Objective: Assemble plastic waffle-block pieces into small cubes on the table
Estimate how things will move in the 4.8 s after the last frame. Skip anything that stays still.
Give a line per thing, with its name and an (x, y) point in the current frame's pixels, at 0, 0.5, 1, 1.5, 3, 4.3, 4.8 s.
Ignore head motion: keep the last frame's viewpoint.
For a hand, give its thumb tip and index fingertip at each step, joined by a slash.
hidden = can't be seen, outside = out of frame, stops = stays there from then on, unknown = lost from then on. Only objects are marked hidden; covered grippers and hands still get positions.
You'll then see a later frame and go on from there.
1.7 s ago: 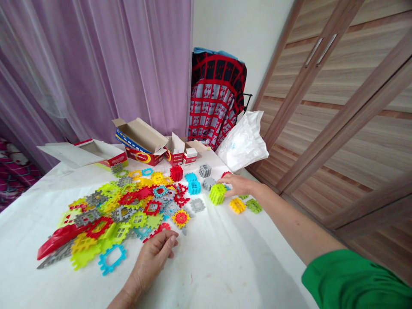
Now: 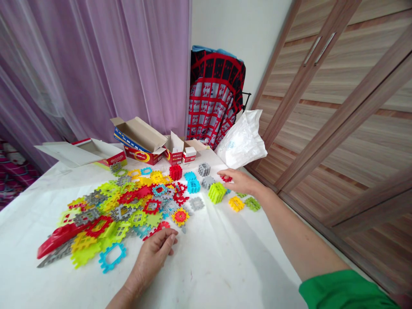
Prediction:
solid green waffle piece: (154, 220) (154, 220) (154, 220) (157, 214) (258, 188) (245, 186) (220, 213)
left hand: (178, 235)/(178, 236) (158, 232)/(157, 234) (157, 225)/(150, 217) (157, 219)/(151, 210) (170, 229)/(171, 227) (175, 230)/(174, 230) (174, 230)/(174, 230)
right hand: (224, 186)/(216, 176) (189, 218)/(183, 218) (189, 216)/(184, 216) (188, 216)/(183, 216) (257, 194)/(261, 190) (246, 191)/(249, 186) (222, 221)/(224, 213)

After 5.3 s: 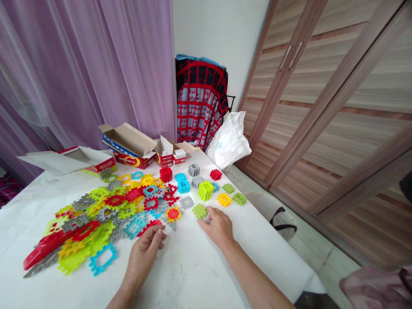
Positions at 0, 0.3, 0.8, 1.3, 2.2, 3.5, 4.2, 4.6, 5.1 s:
lime window waffle piece: hidden hidden hidden hidden (153, 227) (170, 238) (170, 242) (181, 224) (212, 185)
left hand: (164, 229)/(165, 229) (164, 229)/(165, 229) (160, 231)/(165, 231) (106, 244)/(107, 235) (150, 234)/(149, 241) (167, 233)/(167, 240) (167, 233)/(170, 241) (168, 234)/(172, 234) (167, 234)/(170, 236)
right hand: (201, 220)/(206, 211) (201, 220)/(206, 210) (207, 216)/(208, 208) (209, 215)/(207, 210) (203, 224)/(197, 222) (177, 248)/(175, 226) (176, 250)/(174, 233) (185, 233)/(189, 222) (211, 189)/(219, 184)

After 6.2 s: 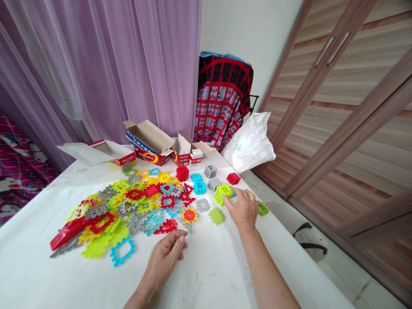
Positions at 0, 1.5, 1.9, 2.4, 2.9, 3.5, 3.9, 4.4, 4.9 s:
left hand: (186, 236)/(187, 236) (188, 238)/(187, 236) (188, 238)/(187, 236) (188, 238)/(188, 236) (188, 238)/(187, 236) (184, 235)/(184, 234) (183, 234)/(182, 233) (169, 232)/(168, 230) (154, 251)/(154, 248)
right hand: (227, 195)/(233, 190) (237, 200)/(231, 199) (237, 199)/(230, 199) (236, 199)/(229, 199) (230, 200)/(225, 200) (207, 217)/(200, 220) (196, 222)/(189, 220) (190, 226)/(186, 226) (192, 227)/(186, 227)

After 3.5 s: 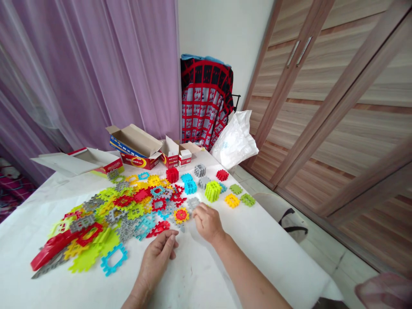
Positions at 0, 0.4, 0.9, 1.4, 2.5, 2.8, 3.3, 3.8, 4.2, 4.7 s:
red frame waffle piece: (158, 204) (158, 204) (158, 204) (158, 204) (158, 204) (158, 204) (158, 204) (152, 207) (161, 223) (170, 231)
left hand: (177, 235)/(177, 235) (175, 234)/(175, 234) (161, 234)/(161, 232) (147, 254)/(147, 252) (143, 251)/(145, 252) (140, 253)/(144, 254) (154, 220)/(157, 212) (149, 213)/(150, 213) (157, 226)/(156, 232) (166, 233)/(164, 241)
right hand: (198, 215)/(192, 219) (188, 221)/(182, 220) (183, 226)/(178, 227) (184, 226)/(179, 227) (187, 231)/(182, 234) (188, 230)/(184, 233) (189, 233)/(184, 236) (188, 235)/(183, 237) (186, 233)/(181, 230) (181, 232)/(176, 227)

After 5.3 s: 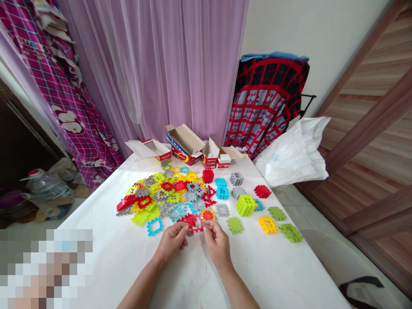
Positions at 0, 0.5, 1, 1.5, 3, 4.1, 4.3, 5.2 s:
red frame waffle piece: (196, 224) (196, 221) (195, 218) (191, 217) (208, 172) stops
left hand: (191, 224)/(190, 234) (194, 223)/(190, 228) (192, 222)/(188, 229) (189, 221)/(188, 229) (177, 208)/(183, 210) (177, 207)/(179, 207) stops
right hand: (205, 227)/(203, 225) (200, 230)/(202, 221) (196, 229)/(204, 217) (195, 228)/(199, 215) (206, 175)/(213, 175) stops

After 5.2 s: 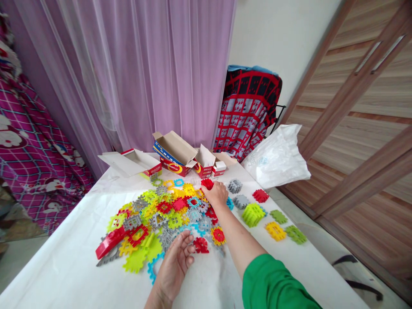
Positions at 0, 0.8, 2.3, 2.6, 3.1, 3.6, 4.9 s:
left hand: (186, 235)/(188, 233) (185, 236)/(187, 233) (198, 179)/(209, 181) (198, 178)/(206, 180) (191, 206)/(185, 196) (155, 264)/(154, 245) (178, 217)/(178, 215)
right hand: (203, 186)/(213, 185) (214, 191)/(216, 186) (226, 230)/(220, 230) (226, 230)/(220, 230) (225, 230)/(218, 229) (211, 253)/(202, 252) (217, 255)/(209, 255)

